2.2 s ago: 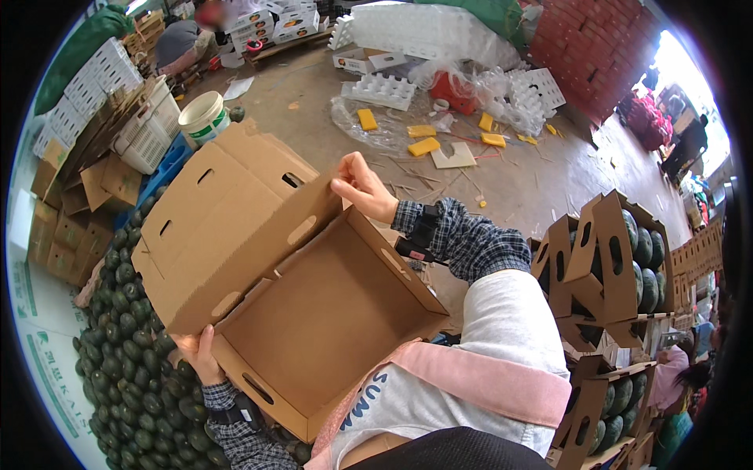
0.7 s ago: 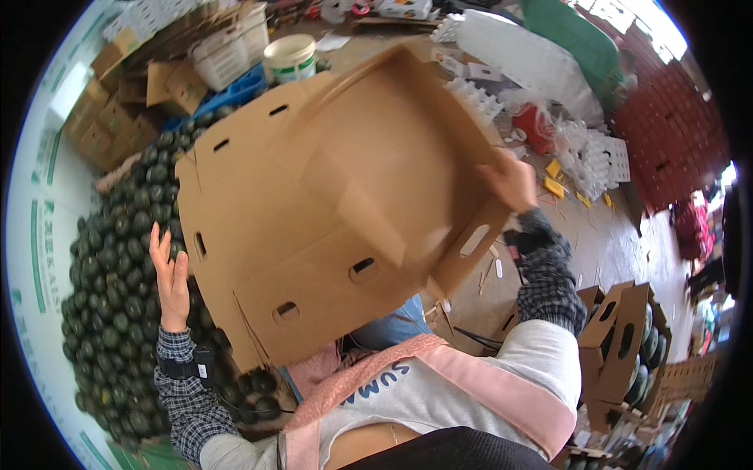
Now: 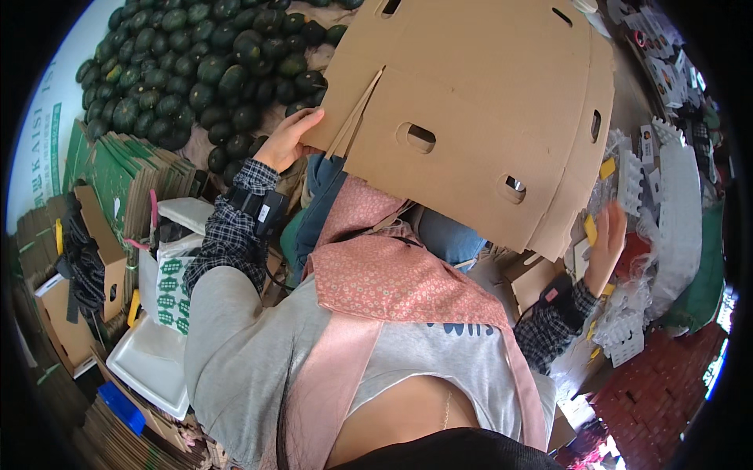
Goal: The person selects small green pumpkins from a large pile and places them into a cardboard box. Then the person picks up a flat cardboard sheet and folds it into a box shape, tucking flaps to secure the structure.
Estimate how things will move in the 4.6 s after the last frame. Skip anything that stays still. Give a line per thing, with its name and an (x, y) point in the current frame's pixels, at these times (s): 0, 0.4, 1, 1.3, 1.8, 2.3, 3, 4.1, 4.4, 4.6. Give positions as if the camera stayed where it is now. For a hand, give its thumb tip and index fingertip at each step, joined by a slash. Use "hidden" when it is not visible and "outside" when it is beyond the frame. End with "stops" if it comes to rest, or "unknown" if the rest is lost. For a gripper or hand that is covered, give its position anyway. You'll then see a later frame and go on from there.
brown cardboard tray box blank: (471, 100) (483, 84) (477, 90) (484, 96) (488, 86) (493, 69) (491, 61) (497, 60) (505, 62) (508, 61)
stack of flat cardboard sheets: (471, 100) (482, 84) (476, 90) (484, 96) (487, 86) (495, 69) (493, 61) (499, 61) (509, 64) (513, 62)
thin cardboard scrap strip: (356, 112) (356, 112) (356, 112) (356, 112) (356, 112) (356, 112) (356, 112) (368, 77) (371, 64) (375, 58)
left hand: (317, 109)/(327, 113) (310, 107)/(346, 112) (337, 153)/(331, 88) (340, 144)/(342, 90) (343, 128)/(337, 96) (351, 127)/(354, 83) (356, 87)/(364, 91) (361, 101)/(369, 79) (373, 80)/(380, 70) (384, 87)/(392, 74)
right hand: (602, 213)/(611, 201) (393, 180)/(388, 129) (424, 202)/(411, 145) (422, 190)/(435, 135) (406, 178)/(400, 119) (419, 171)/(406, 110) (395, 152)/(392, 123) (396, 153)/(416, 106) (396, 138)/(408, 80) (396, 135)/(410, 81)

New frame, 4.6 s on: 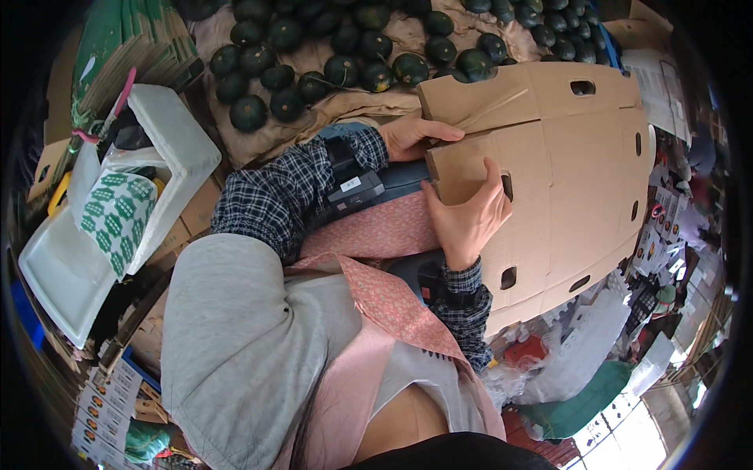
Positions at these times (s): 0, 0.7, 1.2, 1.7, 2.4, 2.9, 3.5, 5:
brown cardboard tray box blank: (565, 188) (573, 184) (576, 188) (576, 183) (576, 187) (575, 183) (575, 173) (572, 185)
stack of flat cardboard sheets: (565, 188) (573, 184) (576, 188) (576, 183) (576, 187) (575, 183) (575, 173) (572, 185)
left hand: (461, 134)/(472, 121) (451, 141)/(461, 112) (441, 141)/(446, 125) (440, 140)/(441, 123) (443, 134)/(448, 121) (389, 125)/(394, 122) (453, 148)/(449, 157) (447, 130)/(450, 123)
right hand: (434, 184)/(492, 157) (435, 189)/(491, 174) (435, 188)/(491, 172) (435, 185)/(491, 170) (436, 185)/(492, 172) (436, 187)/(496, 174) (441, 193)/(502, 186) (436, 190)/(491, 178)

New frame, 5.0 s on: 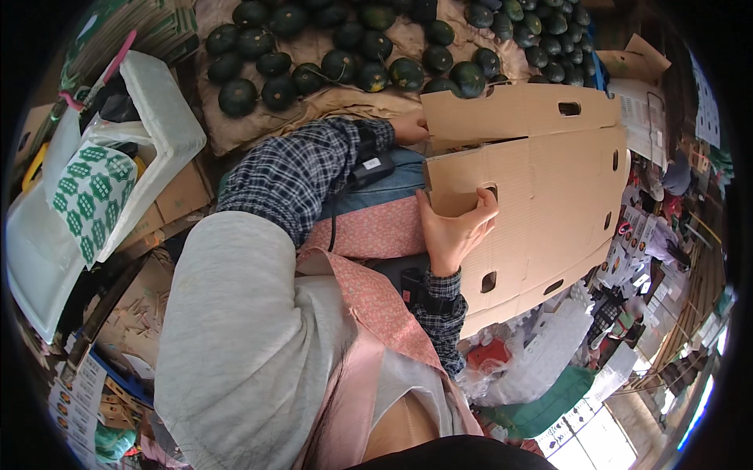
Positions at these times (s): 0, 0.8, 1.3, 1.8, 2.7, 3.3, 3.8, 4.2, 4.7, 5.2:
brown cardboard tray box blank: (553, 200) (554, 191) (553, 211) (532, 217) (529, 242) (543, 243) (536, 219) (534, 211) (525, 194) (534, 214)
stack of flat cardboard sheets: (553, 200) (554, 191) (553, 211) (532, 217) (529, 242) (543, 243) (536, 219) (534, 211) (525, 194) (534, 214)
left hand: (435, 136)/(439, 130) (441, 129)/(450, 119) (454, 116)/(459, 128) (410, 111)/(401, 116) (418, 284)/(461, 313) (415, 291)/(470, 296) (415, 303)/(469, 298) (441, 326)/(469, 302) (472, 326)/(459, 303) (474, 324)/(463, 320)
right hand: (425, 194)/(480, 187) (428, 194)/(487, 189) (423, 189)/(477, 173) (465, 321)/(471, 336) (466, 328)/(452, 311) (493, 348)/(486, 338) (460, 319)/(489, 318) (453, 302)/(464, 294) (446, 294)/(461, 291) (461, 298)/(463, 293)

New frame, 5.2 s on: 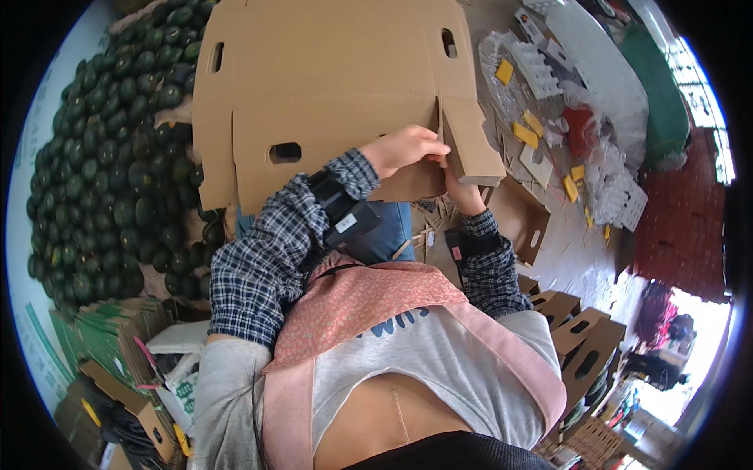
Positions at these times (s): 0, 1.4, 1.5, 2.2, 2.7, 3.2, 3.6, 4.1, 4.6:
brown cardboard tray box blank: (335, 65) (333, 64) (330, 64) (334, 63) (334, 58) (341, 63) (336, 54) (345, 57) (348, 55)
stack of flat cardboard sheets: (335, 65) (350, 61) (349, 62) (357, 60) (361, 56) (343, 61) (340, 48) outside outside
left hand: (449, 157)/(443, 169) (410, 197)/(407, 168) (409, 197)/(406, 168) (410, 197)/(409, 168) (409, 197)/(404, 169) (374, 157)/(361, 105) (216, 83)/(211, 88) (245, 96)/(238, 59) (210, 106)/(213, 94)
right hand: (439, 155)/(439, 149) (437, 183)/(434, 178) (440, 185)/(435, 187) (445, 150)/(440, 152) (443, 160)/(443, 146) (459, 175)/(460, 172) (443, 85)/(466, 95) (435, 123)/(465, 101) (482, 145)/(476, 105)

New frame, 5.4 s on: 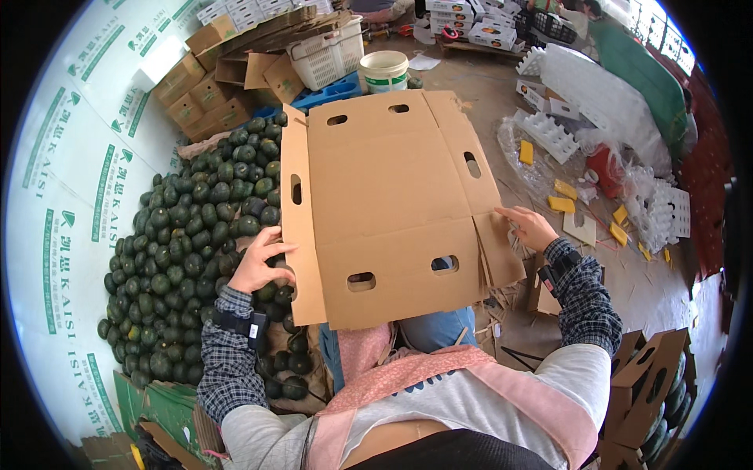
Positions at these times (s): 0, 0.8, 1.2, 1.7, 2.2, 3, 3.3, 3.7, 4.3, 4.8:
brown cardboard tray box blank: (386, 188) (380, 192) (392, 243) (383, 225) (393, 257) (408, 284) (411, 274) (414, 295) (487, 204) (576, 276)
brown cardboard tray box blank: hidden hidden (377, 123) (377, 123) (377, 123) (377, 123) (377, 123) (377, 123) (377, 123) (387, 194)
left hand: (294, 275)/(296, 245) (206, 201)/(224, 208) (313, 335)/(298, 334) (312, 316)/(313, 312) (356, 356)/(368, 336) (307, 239)/(315, 228) (314, 252)/(307, 234) (338, 275)/(338, 234) (297, 229)/(273, 194) (305, 272)/(295, 252)
right hand: (515, 230)/(498, 207) (514, 228)/(509, 198) (498, 281)/(507, 279) (495, 281)/(496, 285) (453, 342)/(444, 321) (497, 199)/(465, 216) (493, 212)/(483, 199) (457, 257)/(447, 209) (551, 222)/(556, 211) (583, 304)/(591, 303)

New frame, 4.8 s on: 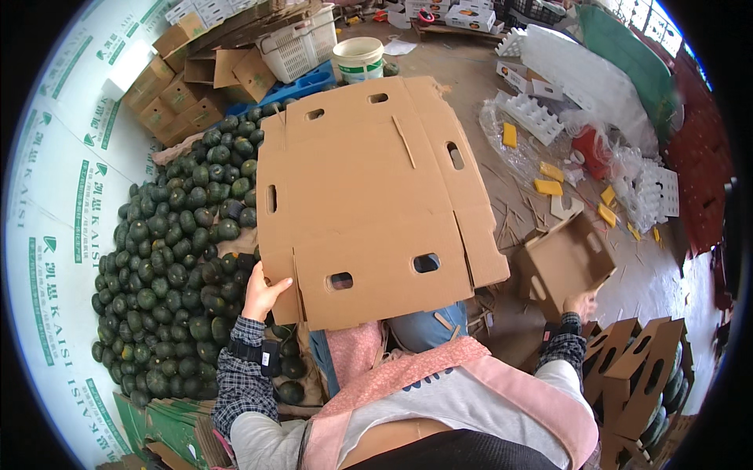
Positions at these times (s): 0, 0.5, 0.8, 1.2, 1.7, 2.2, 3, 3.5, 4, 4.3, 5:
brown cardboard tray box blank: (365, 194) (362, 190) (354, 192) (350, 186) (365, 235) (372, 249) (377, 270) (380, 266) (382, 271) (381, 269) (385, 294)
left hand: (288, 279)/(275, 258) (276, 266)/(277, 258) (224, 264)/(224, 251) (188, 235)/(191, 226) (243, 309)/(245, 311) (311, 350)/(310, 342) (349, 379)/(355, 358) (294, 216)/(293, 195) (315, 246)/(312, 212) (291, 221)/(290, 220) (265, 244)/(288, 242)
right hand: (575, 288)/(583, 286) (471, 204)/(487, 211) (508, 193)/(504, 173) (527, 162)/(516, 157) (510, 242)/(521, 246) (490, 315)/(487, 299) (452, 346)/(441, 334) (454, 203)/(454, 188) (457, 207)/(444, 187) (454, 209)/(442, 184) (449, 198)/(430, 187)

